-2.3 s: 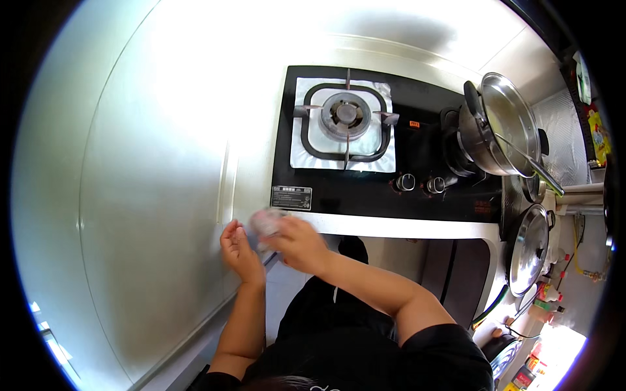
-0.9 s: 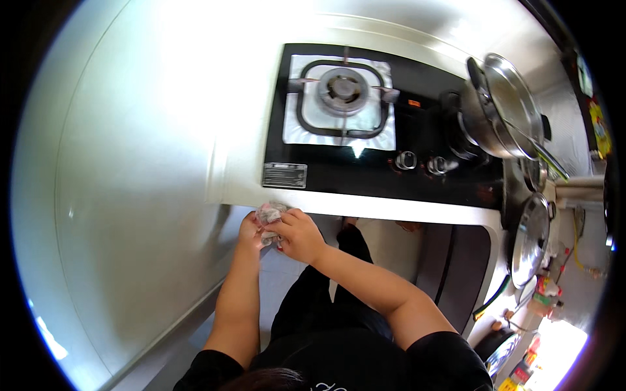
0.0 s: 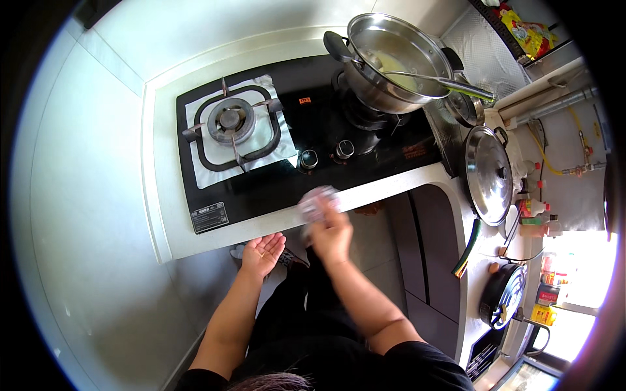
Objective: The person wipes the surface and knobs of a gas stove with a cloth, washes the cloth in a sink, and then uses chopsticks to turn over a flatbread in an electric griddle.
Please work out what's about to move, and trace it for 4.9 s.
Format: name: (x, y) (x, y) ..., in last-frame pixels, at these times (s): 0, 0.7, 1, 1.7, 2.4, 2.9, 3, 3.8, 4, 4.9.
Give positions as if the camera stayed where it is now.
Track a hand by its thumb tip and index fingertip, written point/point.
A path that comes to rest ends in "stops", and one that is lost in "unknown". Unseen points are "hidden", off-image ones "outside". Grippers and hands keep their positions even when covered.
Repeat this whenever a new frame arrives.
pink and white cloth: (317, 205) (385, 165) (377, 165) (391, 163) (312, 133) (358, 146) (366, 155) (313, 147) (307, 124) (305, 141)
left hand: (260, 235)/(273, 233) (302, 230)/(317, 230) (333, 218)/(348, 218) (345, 209)/(361, 208) (333, 211)/(347, 208) (337, 210)/(351, 206) (337, 211)/(352, 207) (328, 214)/(343, 210) (326, 213)/(340, 209) (319, 218)/(334, 214)
right hand: (318, 219)/(318, 199) (380, 182)/(381, 161) (377, 183)/(373, 168) (394, 178)/(389, 159) (320, 140)/(311, 137) (361, 156)/(359, 140) (371, 167)/(367, 154) (324, 152)/(311, 138) (314, 131)/(306, 113) (322, 145)/(312, 139)

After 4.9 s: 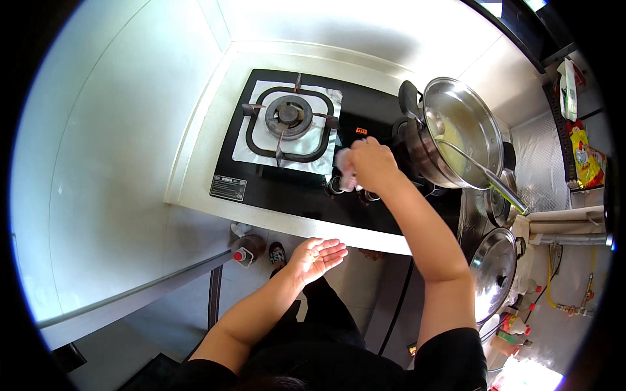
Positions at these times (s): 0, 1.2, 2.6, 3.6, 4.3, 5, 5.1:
pink and white cloth: (345, 167) (380, 217) (362, 217) (351, 224) (343, 217) (341, 213) (340, 212)
left hand: (322, 239)/(337, 243) (287, 236)/(299, 241) (294, 237)/(307, 244) (270, 212)/(285, 216) (286, 213)/(301, 219) (294, 211)/(308, 217) unknown
right hand: (357, 178)/(352, 169) (383, 235)/(386, 220) (362, 230)/(362, 217) (355, 232)/(357, 227) (340, 223)/(340, 206) (334, 217)/(336, 206) (334, 218)/(336, 206)

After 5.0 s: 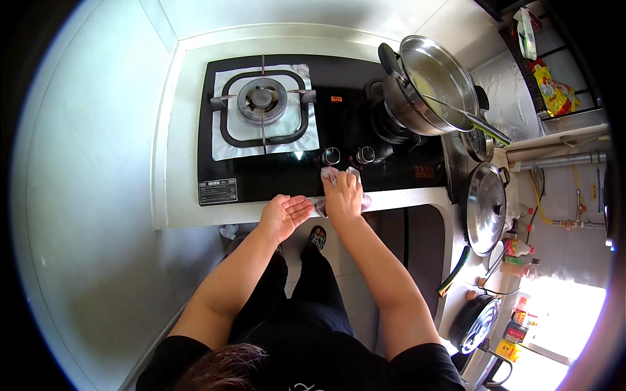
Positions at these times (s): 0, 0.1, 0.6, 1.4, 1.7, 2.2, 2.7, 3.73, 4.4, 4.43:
pink and white cloth: (335, 184) (335, 184) (337, 195) (304, 199) (303, 180) (314, 188) (320, 183) (294, 180) stops
right hand: (330, 190)/(328, 179) (331, 191)/(329, 179) (332, 203)/(328, 191) (307, 208)/(300, 195) (293, 187)/(297, 178) (305, 192)/(312, 183) (306, 190)/(315, 182) (285, 189)/(288, 181) stops

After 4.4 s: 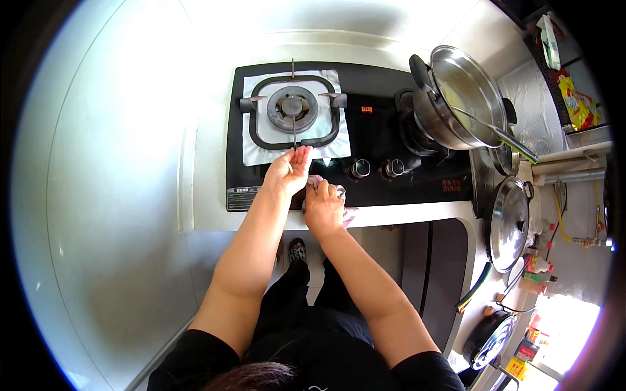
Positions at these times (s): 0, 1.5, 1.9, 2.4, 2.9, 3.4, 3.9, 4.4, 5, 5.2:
pink and white cloth: (324, 193) (299, 196) (311, 194) (296, 202) (310, 188) (310, 191) (294, 204) (262, 195) (273, 220) (277, 177)
left hand: (289, 150)/(296, 148) (239, 198)/(252, 199) (257, 181)/(269, 182) (241, 165)/(251, 162) (238, 194)/(247, 192) (241, 190)/(250, 187) (240, 202)/(249, 199) (232, 217)/(240, 213) (231, 222)/(238, 218) (228, 223)/(235, 220)
right hand: (312, 200)/(314, 194) (306, 175)/(305, 162) (329, 174)/(333, 158) (286, 177)/(295, 165) (331, 172)/(340, 159) (321, 175)/(327, 157) (294, 206)/(284, 198) (256, 202)/(250, 196) (268, 214)/(262, 211) (256, 190)/(244, 180)

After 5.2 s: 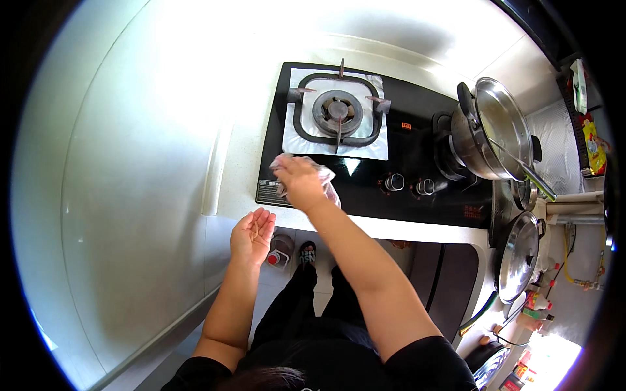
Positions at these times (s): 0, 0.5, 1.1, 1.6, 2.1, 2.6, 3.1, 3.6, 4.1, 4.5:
pink and white cloth: (310, 175) (305, 174) (346, 197) (314, 191) (293, 179) (375, 212) (364, 203) (362, 191) (356, 195) (359, 188)
left hand: (252, 213)/(260, 211) (254, 223)/(262, 220) (268, 222)/(276, 221) (262, 223)/(270, 222) (272, 220)/(281, 220) (283, 213)/(292, 214) (304, 192)/(314, 194) (313, 167)/(322, 169) (306, 186)/(315, 186) (295, 199)/(304, 200)
right hand: (286, 184)/(276, 172) (273, 177)/(263, 167) (326, 205)/(316, 193) (295, 208)/(277, 193) (285, 188)/(278, 167) (379, 219)/(380, 200) (347, 201)/(348, 185) (341, 193)/(346, 179) (336, 198)/(340, 185) (356, 183)/(365, 167)

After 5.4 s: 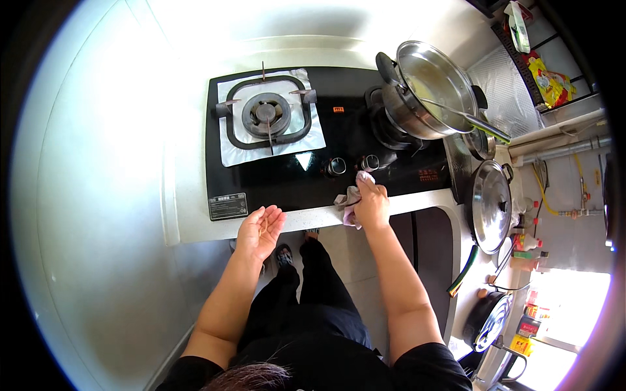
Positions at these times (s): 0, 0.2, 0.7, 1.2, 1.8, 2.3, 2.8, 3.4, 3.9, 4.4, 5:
pink and white cloth: (353, 199) (342, 187) (394, 191) (315, 209) (355, 189) (288, 174) (294, 213) (280, 207) (357, 198) (345, 207) (345, 207)
left hand: (262, 208)/(272, 208) (271, 209)/(281, 211) (277, 199)/(286, 200) (265, 196)/(273, 197) (258, 214)/(266, 212) (225, 229)/(232, 225) (230, 227)/(239, 223) (227, 227)/(235, 224) (259, 205)/(267, 205) (266, 147)/(274, 146) (266, 162)/(271, 160)
right hand: (356, 200)/(356, 176) (352, 183)/(350, 170) (390, 189)/(404, 174) (332, 211)/(329, 188) (338, 197)/(355, 183) (278, 194)/(286, 171) (304, 225)/(296, 211) (268, 232)/(256, 221) (352, 213)/(345, 206) (314, 100)/(314, 87) (316, 108)/(314, 100)

